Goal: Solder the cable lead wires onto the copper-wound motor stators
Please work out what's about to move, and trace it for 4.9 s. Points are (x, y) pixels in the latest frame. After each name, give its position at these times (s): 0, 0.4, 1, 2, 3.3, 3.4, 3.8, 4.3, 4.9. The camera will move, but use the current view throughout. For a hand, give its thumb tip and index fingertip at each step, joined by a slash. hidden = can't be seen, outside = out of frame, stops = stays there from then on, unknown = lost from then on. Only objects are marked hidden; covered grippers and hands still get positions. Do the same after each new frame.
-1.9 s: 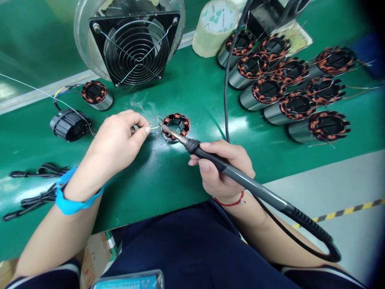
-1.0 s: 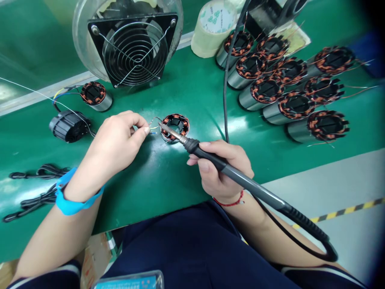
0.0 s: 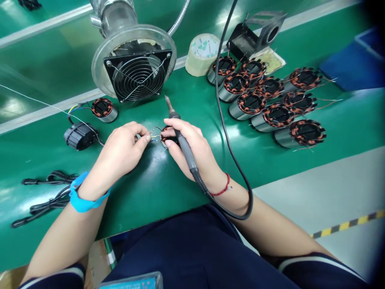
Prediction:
grey soldering iron: (185, 148) (175, 147) (184, 144) (181, 144) (226, 175) (225, 175) (226, 175) (226, 175) (221, 167)
thin solder wire: (60, 110) (56, 106) (60, 99) (61, 113) (80, 119) (80, 119) (82, 119) (82, 119) (76, 117)
left hand: (149, 136)/(149, 141) (150, 138)/(150, 144) (159, 145)/(158, 150) (147, 140)/(151, 145) (146, 139)/(147, 146) (146, 138)/(147, 146) (145, 138)/(146, 144) stops
right hand: (169, 143)/(161, 125) (162, 145)/(156, 127) (164, 145)/(162, 119) (163, 139)/(154, 123) (180, 164)/(184, 152) (181, 164)/(184, 153) (182, 164)/(185, 153) (183, 165)/(186, 152) (179, 150)/(176, 132)

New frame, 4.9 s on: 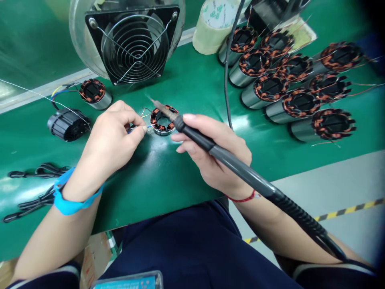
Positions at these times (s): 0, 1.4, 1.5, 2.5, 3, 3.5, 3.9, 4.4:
grey soldering iron: (238, 166) (170, 129) (170, 127) (159, 137) (166, 135) (170, 126) stops
copper-wound motor stator: (164, 120) (157, 125) (157, 125) (152, 132) (155, 134) (152, 128) (154, 130) (158, 133)
black motor cap with cable and lead wires: (129, 130) (120, 164) (116, 164) (123, 178) (128, 169) (125, 160) (123, 160) (128, 160)
thin solder wire: (51, 100) outside hidden hidden hidden outside outside outside
left hand: (142, 127)/(144, 133) (146, 129)/(148, 119) (140, 133)/(133, 117) (143, 134)/(136, 143) (149, 131)/(143, 136) (143, 121)/(134, 134) (144, 119)/(136, 135) (145, 124)/(141, 133)
right hand: (183, 143)/(180, 119) (162, 125)/(148, 105) (162, 127)/(149, 103) (152, 133)/(133, 116) (154, 131)/(138, 115) (151, 129)/(142, 108) (153, 130)/(142, 108) (153, 122)/(146, 104)

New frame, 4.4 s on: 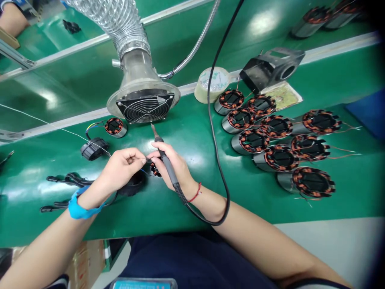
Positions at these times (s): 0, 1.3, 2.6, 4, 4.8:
grey soldering iron: (167, 165) (167, 166) (163, 169) (206, 200) (203, 208)
copper-wound motor stator: (156, 168) (158, 169) (158, 168) (164, 166) (164, 166)
thin solder wire: (66, 131) (77, 126) (76, 127) (77, 134) (83, 134)
right hand: (154, 158)/(150, 146) (155, 160)/(150, 148) (155, 163)/(146, 153) (173, 185)/(174, 177) (173, 190)/(175, 180)

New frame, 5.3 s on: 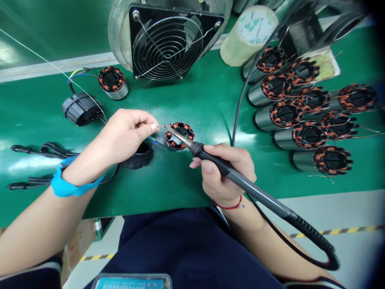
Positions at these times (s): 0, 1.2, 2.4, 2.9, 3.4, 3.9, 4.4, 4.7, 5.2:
grey soldering iron: (244, 182) (241, 177) (192, 138) (192, 137) (192, 141) (185, 158) (184, 151) (184, 153) (203, 148)
copper-wound motor stator: (179, 136) (179, 136) (175, 138) (175, 139) (175, 139) (173, 142) (173, 140) (170, 145) (136, 126)
black motor cap with cable and lead wires: (137, 155) (137, 155) (137, 157) (144, 156) (142, 156) (133, 159) (134, 163) (137, 166) (109, 142)
left hand: (156, 127)/(157, 132) (157, 124)/(158, 132) (156, 130)/(153, 137) (168, 128)/(167, 130) (166, 126)/(162, 133) (162, 139)/(151, 147) (162, 138)/(152, 149) (154, 139)/(152, 152) (115, 111)/(119, 122)
right hand: (199, 163)/(205, 149) (199, 162)/(206, 140) (175, 126)/(176, 110) (177, 128)/(177, 108) (181, 129)/(180, 107) (174, 149)/(165, 134) (169, 149)/(167, 124) (168, 152)/(163, 128) (184, 140)/(183, 116)

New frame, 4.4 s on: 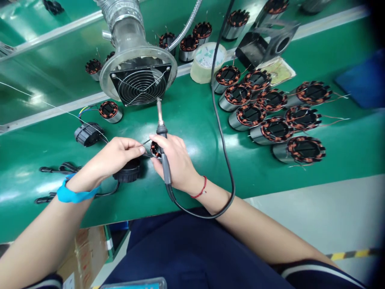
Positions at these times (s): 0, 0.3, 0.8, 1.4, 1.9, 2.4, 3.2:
grey soldering iron: (164, 157) (164, 158) (175, 152) (183, 136) (181, 128) (178, 131) (187, 124)
copper-wound motor stator: (156, 149) (154, 153) (130, 142) (113, 127) stops
black motor cap with cable and lead wires: (128, 170) (130, 173) (110, 157) (103, 149) stops
thin solder wire: (66, 112) (54, 105) outside outside stops
copper-wound motor stator: (93, 69) (93, 69) (93, 69) (34, 59) (54, 76) (96, 69) (81, 76)
copper-wound motor stator: (111, 59) (111, 59) (111, 59) (111, 59) (111, 59) (71, 13) (73, 36)
left hand: (147, 149)/(142, 158) (140, 150)/(142, 161) (112, 133)/(117, 140) (70, 77)/(63, 69) (77, 74)/(69, 70) (100, 75)/(96, 41) (89, 80)/(102, 68)
right hand: (153, 157)/(147, 138) (153, 159)/(145, 141) (162, 148)/(156, 131) (173, 130)/(168, 116) (172, 127)/(167, 115) (169, 130)/(164, 117) (176, 123)/(173, 111)

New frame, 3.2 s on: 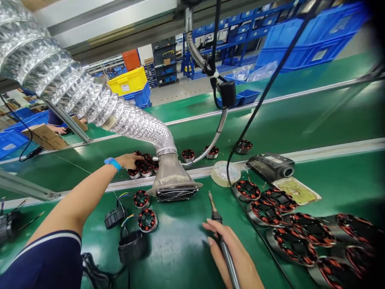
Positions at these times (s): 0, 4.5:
left hand: (135, 167)/(146, 158) (178, 161)/(180, 155)

